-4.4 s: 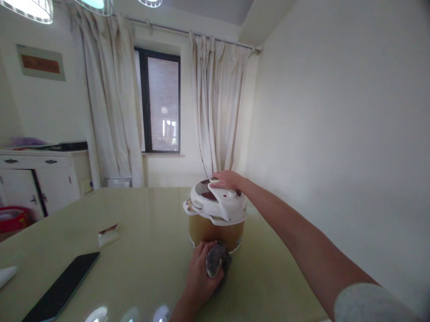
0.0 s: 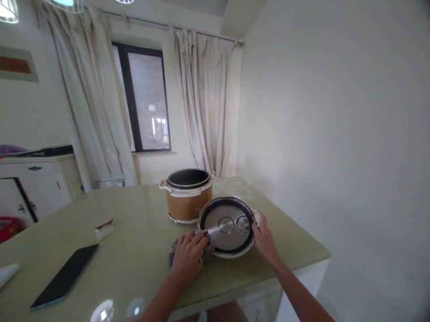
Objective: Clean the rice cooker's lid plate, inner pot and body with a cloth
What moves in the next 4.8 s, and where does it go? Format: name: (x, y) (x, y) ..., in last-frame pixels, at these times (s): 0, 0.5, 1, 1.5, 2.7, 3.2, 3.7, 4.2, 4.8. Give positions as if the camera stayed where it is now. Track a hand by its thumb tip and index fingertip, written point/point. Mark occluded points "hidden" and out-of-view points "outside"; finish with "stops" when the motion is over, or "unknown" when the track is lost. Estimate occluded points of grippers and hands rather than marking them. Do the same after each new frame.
grey-purple cloth: (188, 248) (188, 244) (222, 218) (220, 226) (223, 232) (219, 226) (229, 224) (226, 233) (219, 221)
left hand: (197, 255)/(208, 242) (194, 250)/(202, 238) (220, 209)/(213, 203) (203, 220)/(201, 215) (199, 228)/(195, 217) (201, 228)/(196, 218) (203, 228)/(199, 216) (200, 228)/(196, 217) (201, 228)/(195, 217)
right hand: (253, 222)/(256, 211) (248, 227)/(250, 218) (247, 229)/(254, 214) (222, 228)/(224, 216) (218, 241)/(216, 234) (207, 221)/(207, 215) (224, 215)/(224, 209) (223, 239)/(221, 230) (209, 221)/(206, 209)

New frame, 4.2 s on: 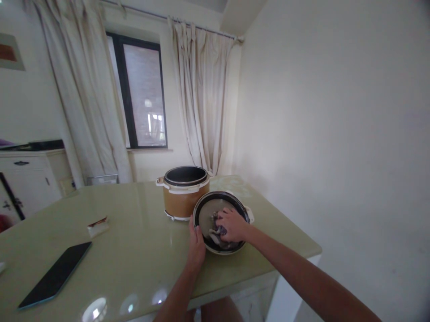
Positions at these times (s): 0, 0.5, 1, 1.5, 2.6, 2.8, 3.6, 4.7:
grey-purple cloth: (222, 231) (215, 219) (224, 227) (226, 219) (216, 219) (215, 229) (222, 224) (217, 239)
left hand: (197, 225)/(192, 215) (197, 226)/(192, 215) (198, 227)/(192, 216) (201, 227)/(199, 217) (197, 226)/(191, 214) (199, 226)/(191, 214) (199, 228)/(190, 214) (212, 245)/(220, 227)
right hand: (219, 236)/(218, 227) (206, 219)/(203, 206) unknown

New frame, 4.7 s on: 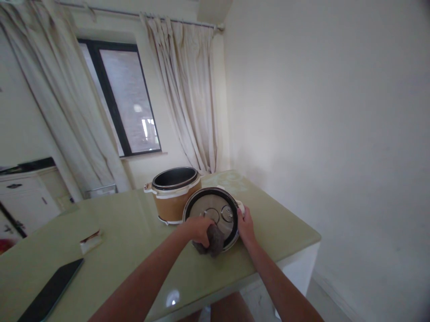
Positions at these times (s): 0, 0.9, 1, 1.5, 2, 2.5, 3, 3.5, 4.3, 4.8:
grey-purple cloth: (210, 239) (218, 234) (209, 232) (223, 215) (199, 207) (221, 216) (196, 209) (205, 215) (208, 229) (201, 219)
left hand: (205, 246)/(213, 226) (213, 240)/(219, 227) (202, 235)/(211, 224) (228, 225)/(228, 209) (208, 210)/(212, 212) (223, 223)/(228, 208) (211, 214)/(212, 216) (211, 219)/(213, 202) (208, 229)/(215, 223) (205, 231)/(207, 211)

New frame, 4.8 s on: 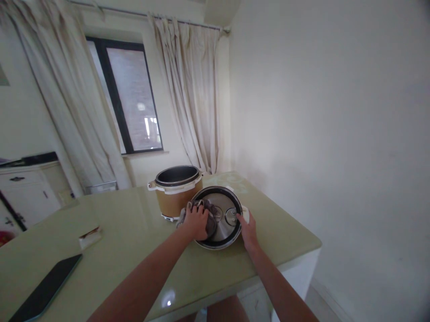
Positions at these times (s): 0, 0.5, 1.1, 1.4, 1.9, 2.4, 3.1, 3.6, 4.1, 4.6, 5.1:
grey-purple cloth: (202, 220) (209, 221) (218, 222) (219, 222) (223, 223) (214, 231) (203, 232) (196, 219) (209, 199) (225, 219) (195, 238)
white rice cooker lid with metal plate: (216, 216) (215, 217) (211, 218) (211, 218) (213, 220) (207, 224) stops
right hand: (238, 213)/(238, 208) (238, 213)/(239, 207) (235, 214)/(235, 208) (235, 214)/(235, 209) (239, 212)/(236, 211) (237, 213)/(240, 207) (198, 255)/(202, 226) (193, 230)/(184, 214) (202, 201)/(198, 200) (229, 223)/(220, 221) (192, 243)/(186, 231)

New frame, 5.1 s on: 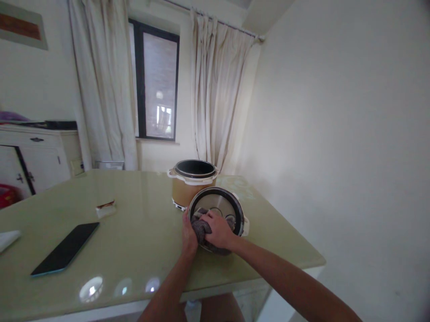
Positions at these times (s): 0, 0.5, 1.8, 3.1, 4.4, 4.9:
grey-purple cloth: (207, 231) (205, 227) (229, 215) (214, 225) (217, 217) (228, 214)
left hand: (185, 215)/(189, 207) (188, 215)/(189, 208) (190, 215)/(190, 207) (190, 215)/(190, 209) (193, 215)/(190, 209) (196, 216)/(191, 208)
right hand: (204, 235)/(199, 222) (195, 235)/(193, 211) (219, 209)/(220, 198) (198, 228)/(198, 215) (201, 215)/(201, 205) (219, 207)/(217, 200)

